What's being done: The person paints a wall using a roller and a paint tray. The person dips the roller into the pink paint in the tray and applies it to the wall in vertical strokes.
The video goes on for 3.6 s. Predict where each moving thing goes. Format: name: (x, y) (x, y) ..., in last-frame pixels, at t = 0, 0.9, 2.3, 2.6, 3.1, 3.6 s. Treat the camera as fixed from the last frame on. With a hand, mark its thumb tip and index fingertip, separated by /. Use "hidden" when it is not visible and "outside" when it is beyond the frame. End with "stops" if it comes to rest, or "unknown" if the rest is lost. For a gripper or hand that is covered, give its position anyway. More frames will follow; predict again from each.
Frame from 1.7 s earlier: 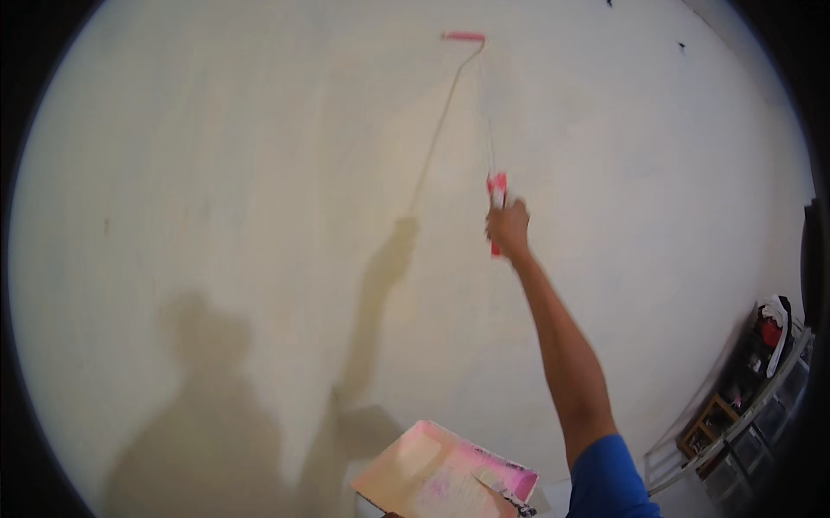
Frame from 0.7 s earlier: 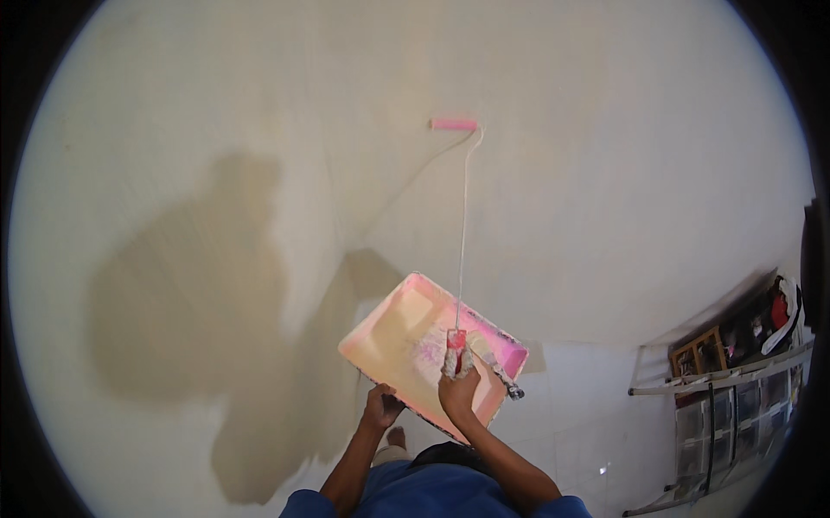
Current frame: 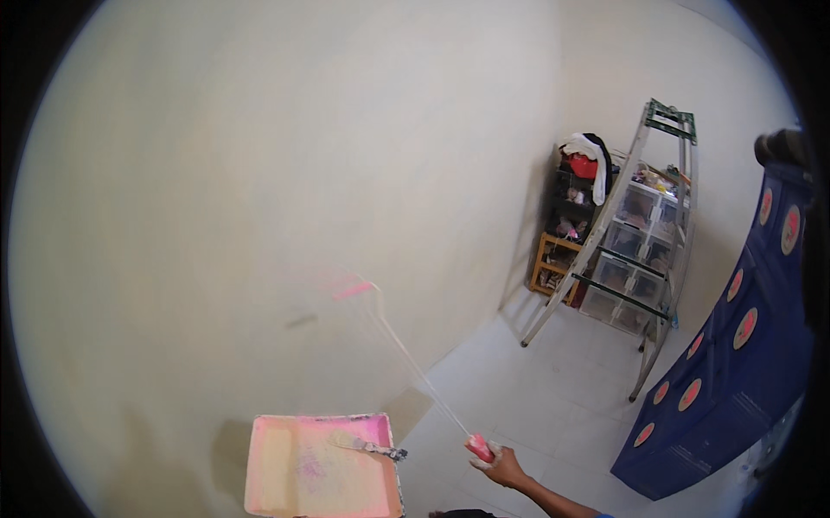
long-handled pink paint roller: (418, 369) (609, 397) (577, 304) (578, 289) (571, 260) (551, 237)
pink paint tray: (323, 469) (530, 414) (550, 289) (567, 285) (563, 293) (552, 300)
paint-crusted brush: (370, 447) (575, 397) (574, 281) (581, 273) (575, 279) (557, 285)
left hand: (305, 517)/(304, 510) (506, 479)/(502, 468) (554, 322)/(553, 323) (581, 307)/(566, 302) (581, 316)/(568, 314) (575, 324)/(572, 323)
right hand: (469, 462)/(480, 449) (628, 461)/(627, 460) (610, 342)/(607, 340) (619, 321)/(612, 320) (609, 296)/(611, 296) (588, 273)/(590, 274)

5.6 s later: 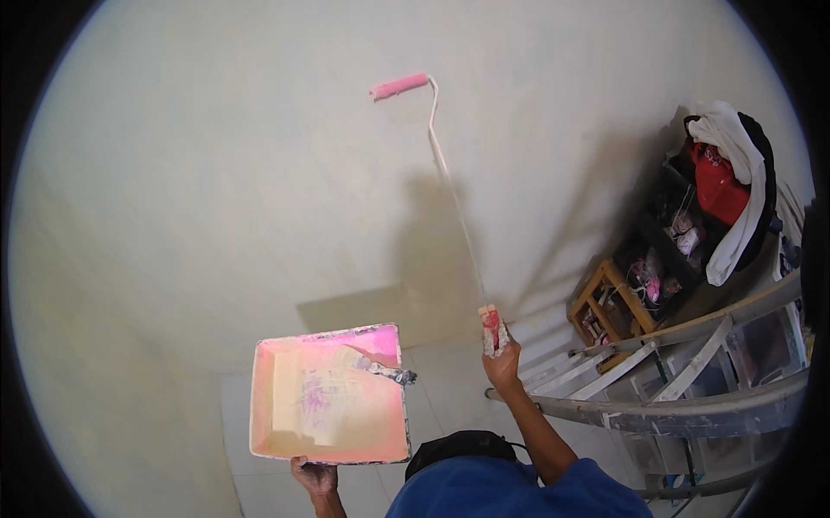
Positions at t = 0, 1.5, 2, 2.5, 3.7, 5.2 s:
long-handled pink paint roller: (460, 218) (410, 195) (404, 214) (430, 310) (359, 390) (381, 393)
pink paint tray: (329, 396) (306, 396) (305, 397) (302, 393) (290, 399) (291, 401)
paint-crusted brush: (383, 369) (358, 374) (354, 377) (351, 379) (336, 388) (340, 385)
left hand: (302, 453)/(300, 445) (282, 447)/(280, 437) (279, 443)/(279, 439) (274, 435)/(275, 424) (274, 437)/(280, 421) (269, 442)/(269, 433)
right hand: (489, 344)/(491, 328) (434, 315)/(438, 304) (419, 328)/(423, 320) (436, 391)/(442, 392) (465, 441)/(467, 416) (482, 468)/(503, 457)

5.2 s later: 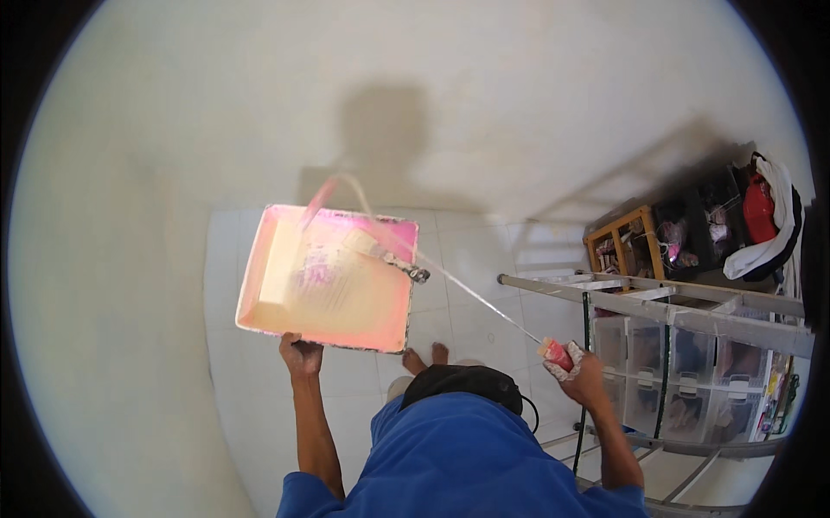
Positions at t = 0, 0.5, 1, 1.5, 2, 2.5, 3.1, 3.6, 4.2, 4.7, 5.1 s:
long-handled pink paint roller: (444, 273) (502, 220) (515, 202) (500, 213) (508, 188) (493, 208) (508, 215) (526, 166) (527, 201) (537, 169) (507, 228)
right hand: (544, 368)/(561, 359) (511, 302)/(513, 309) (513, 278)/(513, 287) (500, 284)/(500, 293) (502, 276)/(504, 285) (489, 286)/(492, 294) (504, 288)/(505, 297) (518, 264)/(519, 272) (519, 286)/(520, 293) (525, 263)/(525, 268) (506, 291)/(507, 297)

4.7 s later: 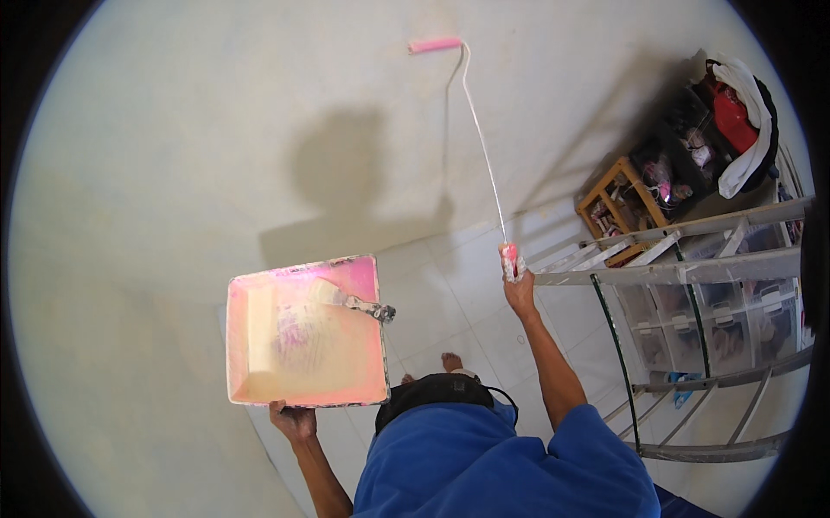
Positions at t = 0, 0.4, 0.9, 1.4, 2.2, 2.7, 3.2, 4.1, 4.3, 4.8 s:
long-handled pink paint roller: (488, 162) (479, 233) (491, 224) (483, 234) (383, 301) (352, 328) (424, 322) (436, 261) (479, 264) (473, 243)
left hand: (283, 400)/(280, 387) (282, 402)/(280, 389) (286, 402)/(282, 392) (286, 395)/(283, 387) (293, 385)/(291, 369) (294, 384)/(293, 365) (295, 390)/(291, 372) (292, 397)/(288, 378) (292, 399)/(287, 382) (294, 405)/(287, 392)
right hand: (505, 264)/(507, 270) (497, 297)/(501, 303) (511, 289)/(516, 299) (525, 340)/(532, 339) (522, 321)/(531, 299) (482, 322)/(482, 298) (576, 328)/(579, 295) (561, 347)/(571, 339) (538, 345)/(545, 341) (493, 285)/(497, 291)

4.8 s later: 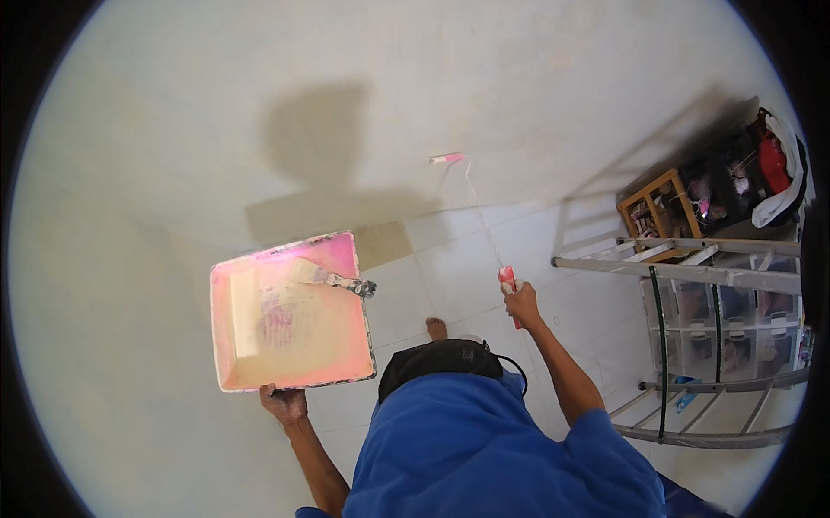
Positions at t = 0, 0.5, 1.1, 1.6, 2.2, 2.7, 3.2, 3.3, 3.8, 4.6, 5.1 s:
long-handled pink paint roller: (489, 237) (490, 229) (493, 237) (474, 254) (484, 243) (475, 241) (485, 242) (492, 240) (507, 215) (480, 240) (491, 245)
right hand: (502, 286)/(506, 293) (503, 300)/(511, 305) (504, 293)/(506, 300) (487, 319)/(492, 322) (493, 314)/(495, 319) (484, 309)/(490, 310) (498, 291)/(504, 297) (503, 294)/(508, 300) (516, 316)/(518, 322) (487, 316)/(493, 319) (501, 300)/(506, 303)

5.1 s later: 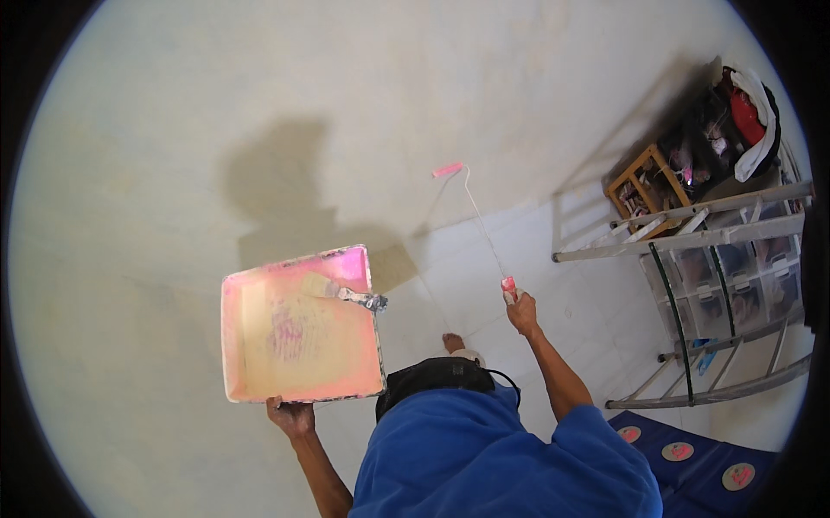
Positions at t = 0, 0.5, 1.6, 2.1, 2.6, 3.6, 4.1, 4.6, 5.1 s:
long-handled pink paint roller: (488, 240) (496, 203) (468, 181) (457, 137) (477, 93) (462, 216) (438, 165) (436, 165) (487, 213)
paint-crusted brush: (350, 295) (349, 293) (352, 294) (351, 291) (351, 290) (350, 293) (354, 293) (355, 290) (364, 283)
left hand: (279, 397)/(276, 388) (282, 395)/(279, 384) (286, 395)/(281, 381) (286, 396)/(282, 377) (285, 396)/(283, 379) (283, 388)/(280, 381) (284, 392)/(281, 378) (286, 387)/(284, 385) (283, 367)/(284, 352)
right hand: (506, 293)/(510, 296) (519, 296)/(525, 301) (490, 282)/(493, 281) (482, 257)/(484, 257) (503, 232)/(501, 229) (487, 311)/(492, 300) (464, 274)/(468, 260) (470, 282)/(474, 273) (540, 335)/(547, 336)

